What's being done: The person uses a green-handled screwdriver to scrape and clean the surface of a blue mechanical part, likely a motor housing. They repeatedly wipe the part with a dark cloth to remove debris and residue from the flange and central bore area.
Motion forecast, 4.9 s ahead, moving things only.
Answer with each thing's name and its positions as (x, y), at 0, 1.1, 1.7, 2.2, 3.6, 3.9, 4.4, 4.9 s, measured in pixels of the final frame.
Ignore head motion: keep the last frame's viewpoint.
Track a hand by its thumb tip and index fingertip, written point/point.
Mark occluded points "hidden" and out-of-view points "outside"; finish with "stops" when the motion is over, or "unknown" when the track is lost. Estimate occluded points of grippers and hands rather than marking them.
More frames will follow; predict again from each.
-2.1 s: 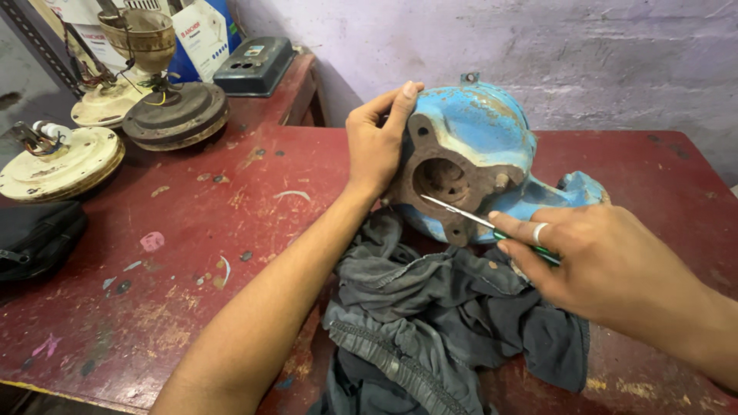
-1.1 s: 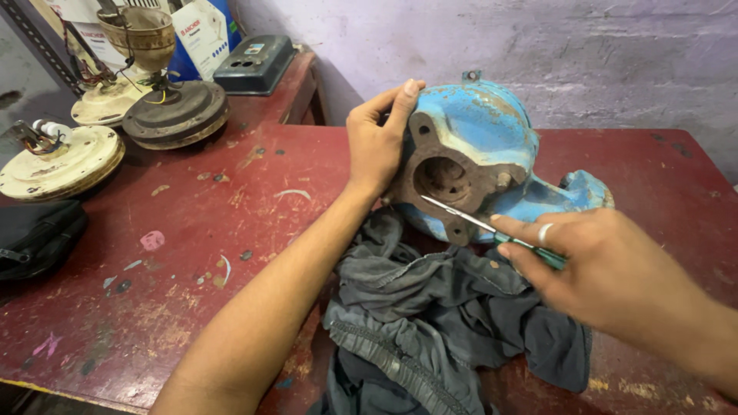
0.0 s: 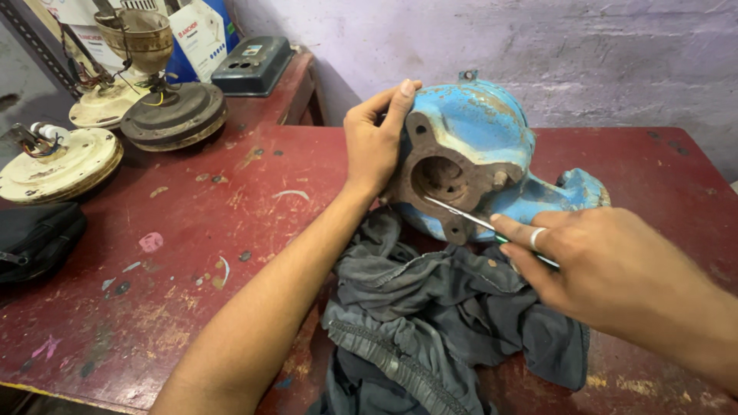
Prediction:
green-handled screwdriver: (496, 233) (551, 182) (615, 138) (606, 152) (593, 162) (593, 162) (620, 149) (636, 143)
dark grey cloth: (431, 322) (431, 322) (431, 322) (446, 319) (438, 324) (434, 327) (425, 327) (426, 332)
left hand: (408, 87)/(416, 84) (408, 87)/(416, 85) (486, 212)/(460, 206) (465, 280)/(476, 275) (432, 236)/(439, 217) (438, 273)/(441, 209) (431, 261)/(434, 217) (417, 241)/(426, 221)
right hand: (515, 261)/(502, 225) (561, 198)/(547, 167) (618, 152)/(628, 137) (606, 161)/(616, 142) (595, 169)/(602, 154) (598, 169)/(605, 153) (620, 155)/(632, 146) (638, 150)/(645, 141)

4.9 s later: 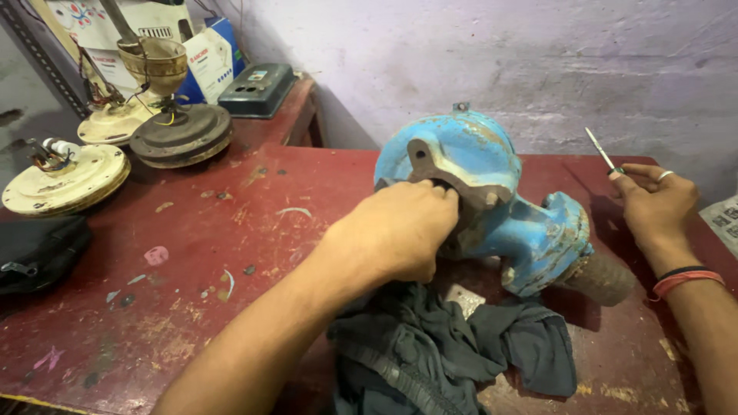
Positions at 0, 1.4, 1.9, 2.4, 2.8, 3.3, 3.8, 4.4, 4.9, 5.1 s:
green-handled screwdriver: (615, 169) (597, 173) (597, 169) (600, 148) (496, 230) (487, 240) (480, 248) (469, 236) (471, 239) (472, 229)
left hand: (417, 256)/(426, 238) (422, 235)/(429, 225) (403, 270)/(408, 254) (409, 131)/(418, 84) (409, 124)/(419, 117) stops
right hand: (616, 177)/(622, 168) (600, 180)/(606, 172) (603, 176)/(609, 168) (631, 147)/(615, 125) (509, 245)/(499, 221) (499, 253)/(487, 230) (489, 261)/(483, 252) (479, 240)/(474, 229) (475, 236)/(470, 229) (484, 234)/(482, 227)

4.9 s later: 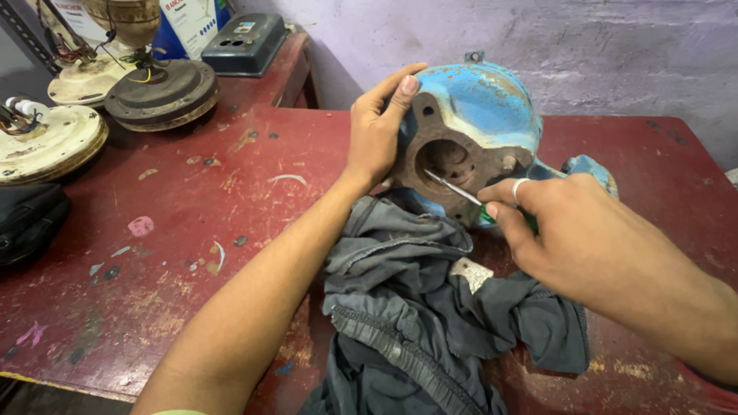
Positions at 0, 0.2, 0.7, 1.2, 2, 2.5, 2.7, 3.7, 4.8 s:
green-handled screwdriver: (483, 206) (484, 195) (486, 204) (498, 205) (490, 211) (502, 209) (502, 205) (520, 176) (487, 204)
right hand: (489, 203)/(482, 195) (498, 201)/(496, 193) (492, 202)/(486, 192) (512, 222)/(506, 207) (508, 229)/(501, 206) (510, 230)/(505, 202) (512, 224)/(503, 196) (527, 184)/(532, 161) (499, 223)/(487, 206)

